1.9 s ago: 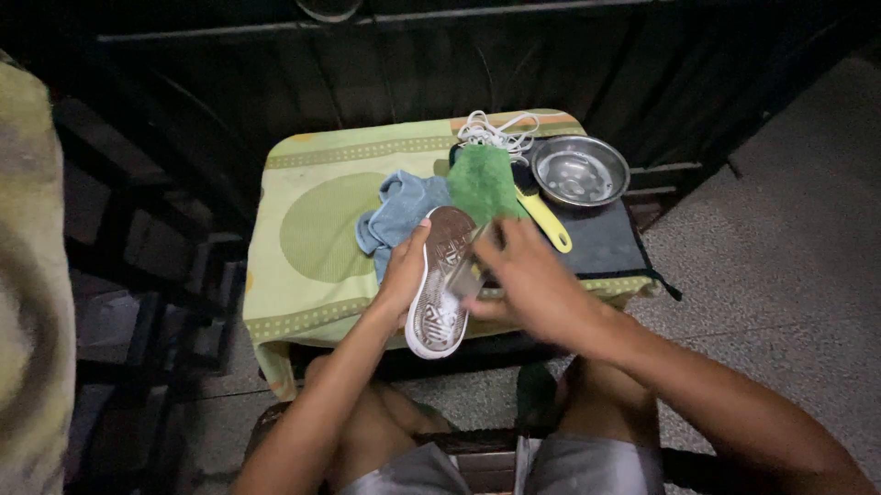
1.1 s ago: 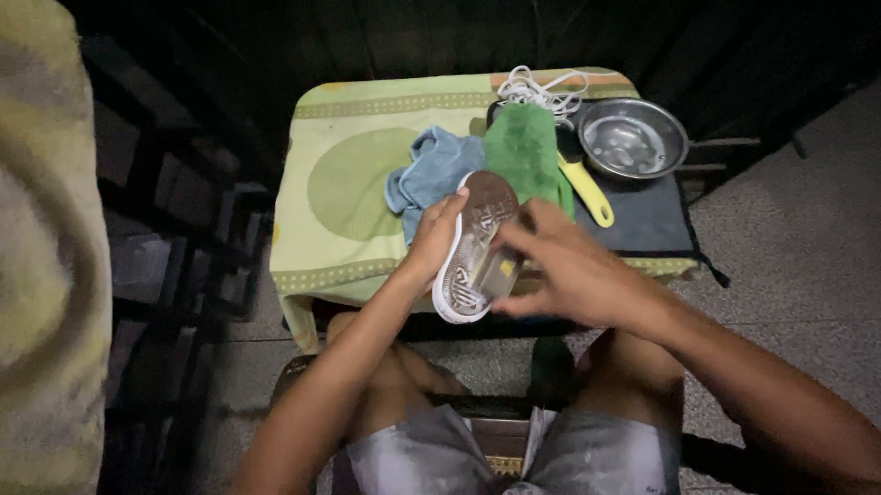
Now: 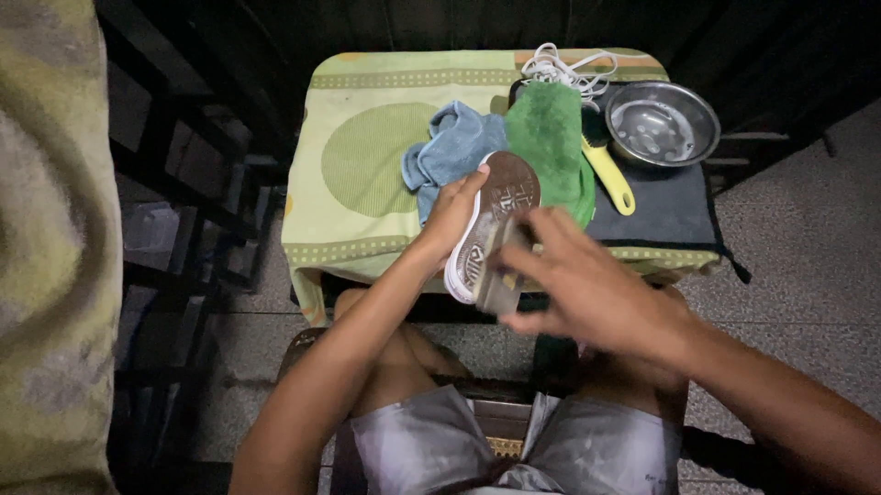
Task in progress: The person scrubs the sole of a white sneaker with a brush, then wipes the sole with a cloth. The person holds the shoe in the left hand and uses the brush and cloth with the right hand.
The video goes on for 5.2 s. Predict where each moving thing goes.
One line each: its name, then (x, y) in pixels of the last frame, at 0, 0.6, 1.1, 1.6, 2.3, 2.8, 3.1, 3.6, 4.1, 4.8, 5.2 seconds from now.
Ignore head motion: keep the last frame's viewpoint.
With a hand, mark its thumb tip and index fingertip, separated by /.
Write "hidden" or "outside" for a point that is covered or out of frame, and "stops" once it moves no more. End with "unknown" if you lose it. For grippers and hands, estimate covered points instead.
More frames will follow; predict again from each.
brown block scrub brush with yellow logo: (505, 271) (501, 230) (493, 231) (507, 269) (491, 227) (502, 225) (493, 232) (512, 263) (520, 245) (525, 251) (524, 242)
right hand: (505, 322)/(500, 270) (493, 284)/(490, 221) (482, 283)/(478, 225) (499, 325)/(491, 268) (481, 281)/(480, 206) (487, 276)/(487, 207) (481, 285)/(479, 216) (504, 298)/(505, 230) (518, 299)/(528, 231) (526, 305)/(535, 236) (526, 298)/(531, 226)

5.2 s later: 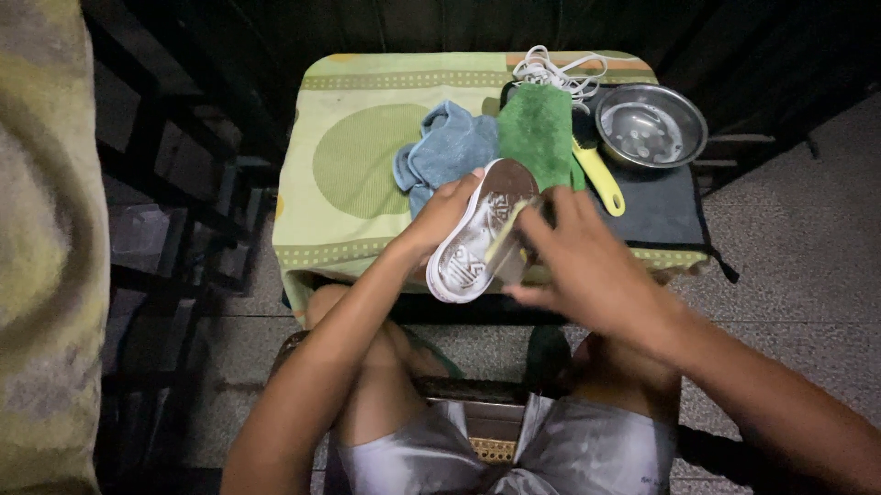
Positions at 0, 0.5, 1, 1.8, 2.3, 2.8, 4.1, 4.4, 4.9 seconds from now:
brown block scrub brush with yellow logo: (515, 243) (527, 222) (525, 214) (519, 173) (519, 166) (514, 178) (516, 173) (526, 163) (541, 150)
right hand: (518, 299)/(522, 228) (520, 272)/(523, 206) (513, 261)/(516, 202) (503, 221)/(506, 163) (505, 210)/(505, 152) (500, 224)/(495, 168) (499, 220)/(504, 164) (511, 209)/(513, 154) (520, 184)/(528, 131)

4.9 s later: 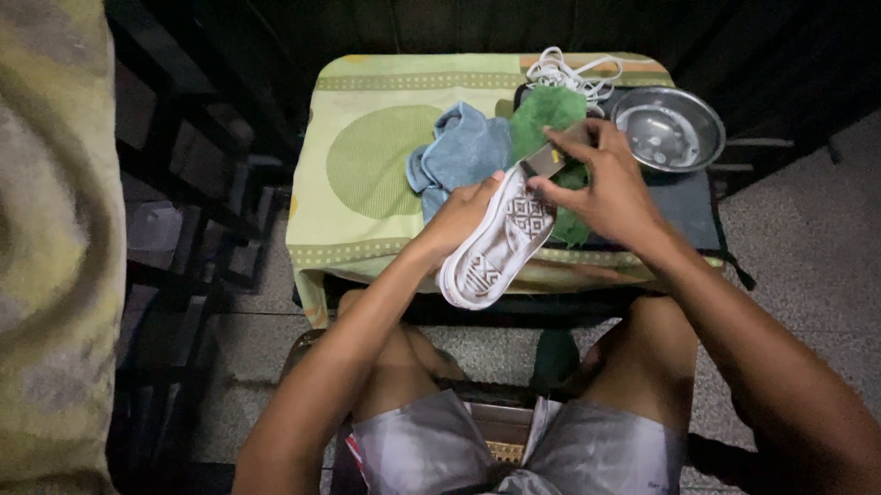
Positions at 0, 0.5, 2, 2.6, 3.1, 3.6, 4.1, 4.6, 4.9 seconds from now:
brown block scrub brush with yellow logo: (557, 151) (531, 176) (562, 172) (533, 184) (554, 193) (543, 235) (556, 227) (574, 185) (572, 204)
left hand: (508, 175)/(521, 200) (506, 173)/(515, 206) (506, 178)/(507, 208) (499, 175)/(506, 210) (497, 178)/(505, 209) (501, 174)/(507, 210) (503, 179)/(508, 214) (501, 171)/(506, 205) (498, 174)/(503, 209)
right hand: (535, 186)/(544, 132) (515, 220)/(511, 161) (549, 215)/(563, 155) (512, 231)/(519, 167) (539, 232)/(551, 176) (525, 281)/(531, 215) (545, 272)/(549, 207) (570, 223)/(569, 164) (566, 248)/(566, 186)

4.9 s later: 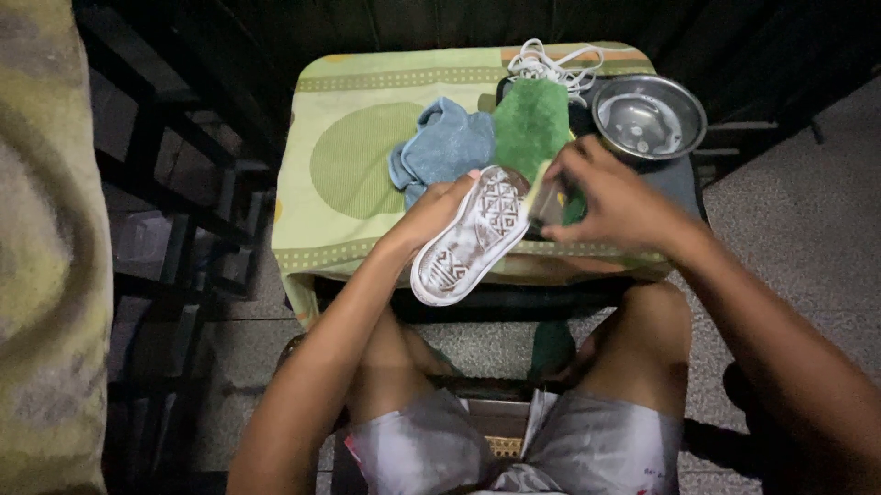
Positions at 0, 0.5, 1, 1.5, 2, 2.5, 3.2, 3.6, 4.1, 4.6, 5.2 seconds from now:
brown block scrub brush with yellow logo: (553, 197) (549, 211) (531, 240) (511, 250) (558, 192) (550, 202) (538, 215) (552, 177) (544, 178) (530, 183) (528, 175)
left hand: (478, 171)/(486, 205) (481, 168)/(492, 204) (479, 172)/(489, 206) (483, 170)/(495, 203) (481, 162)/(493, 201) (480, 180)/(485, 206) (475, 187)/(482, 214) (480, 186)/(496, 206) (486, 187)/(499, 198) (485, 192)/(496, 198) (479, 190)/(491, 208)
right hand: (550, 241)/(547, 179) (547, 258)/(547, 196) (536, 296)/(529, 227) (515, 297)/(514, 234) (553, 237)/(551, 172) (545, 248)/(544, 188) (526, 256)/(518, 196) (544, 209)/(551, 161) (531, 211)/(537, 159) (513, 212)/(518, 163) (510, 221)/(514, 152)

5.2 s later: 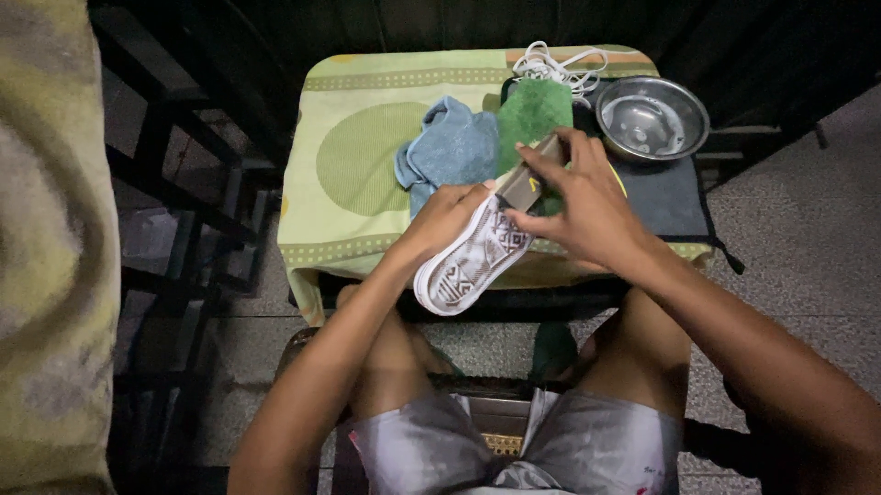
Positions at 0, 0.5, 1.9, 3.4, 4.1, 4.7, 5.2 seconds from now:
white sneaker with brown sole: (476, 246) (471, 246) (478, 244) (472, 238) (467, 233) (475, 229) (501, 235)
brown block scrub brush with yellow logo: (531, 173) (484, 240) (540, 165) (549, 192) (555, 198) (555, 173) (557, 168)
left hand: (483, 188)/(495, 207) (488, 196)/(497, 215) (492, 185)/(490, 220) (483, 178)/(488, 212) (489, 171)/(487, 205) (482, 165)/(495, 183) (512, 196)/(499, 164)
right hand: (514, 219)/(519, 150) (467, 288)/(454, 215) (525, 195)/(535, 142) (532, 216)/(544, 181) (537, 236)/(557, 179) (541, 203)/(550, 154) (540, 190)/(551, 145)

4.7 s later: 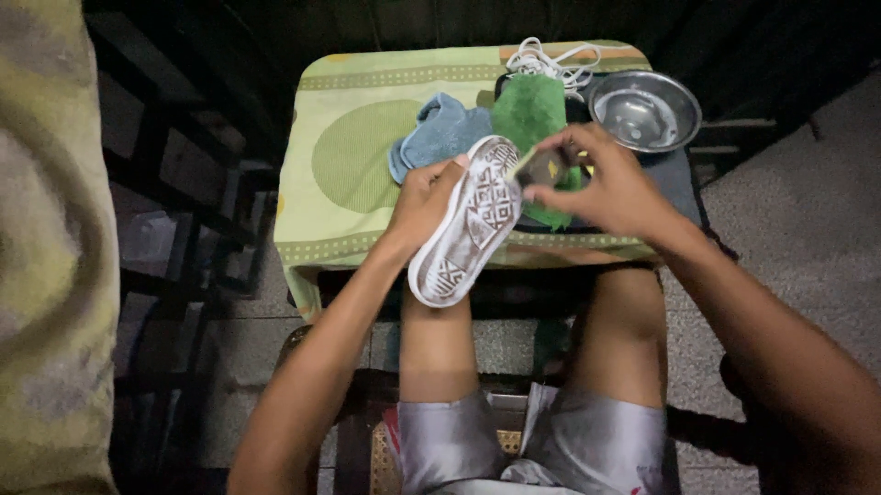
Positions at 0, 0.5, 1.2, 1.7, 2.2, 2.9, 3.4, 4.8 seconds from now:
white sneaker with brown sole: (468, 223) (493, 228) (491, 227) (493, 227) (496, 225) (491, 223) (489, 216) (484, 212)
brown block scrub brush with yellow logo: (546, 165) (547, 160) (547, 155) (555, 146) (552, 149) (544, 159) (547, 151) (509, 191)
left hand: (473, 158)/(487, 176) (503, 188)/(490, 157) (497, 185)/(491, 156) (505, 194)/(491, 156) (499, 192)/(486, 157) (487, 186)/(475, 156) (482, 179)/(467, 149) (451, 166)/(453, 156)
right hand: (533, 195)/(541, 146) (531, 182)/(541, 136) (529, 186)/(553, 132) (542, 171)/(561, 126) (536, 172)/(552, 128) (523, 196)/(548, 138) (525, 183)/(552, 128) (493, 243)/(495, 172)

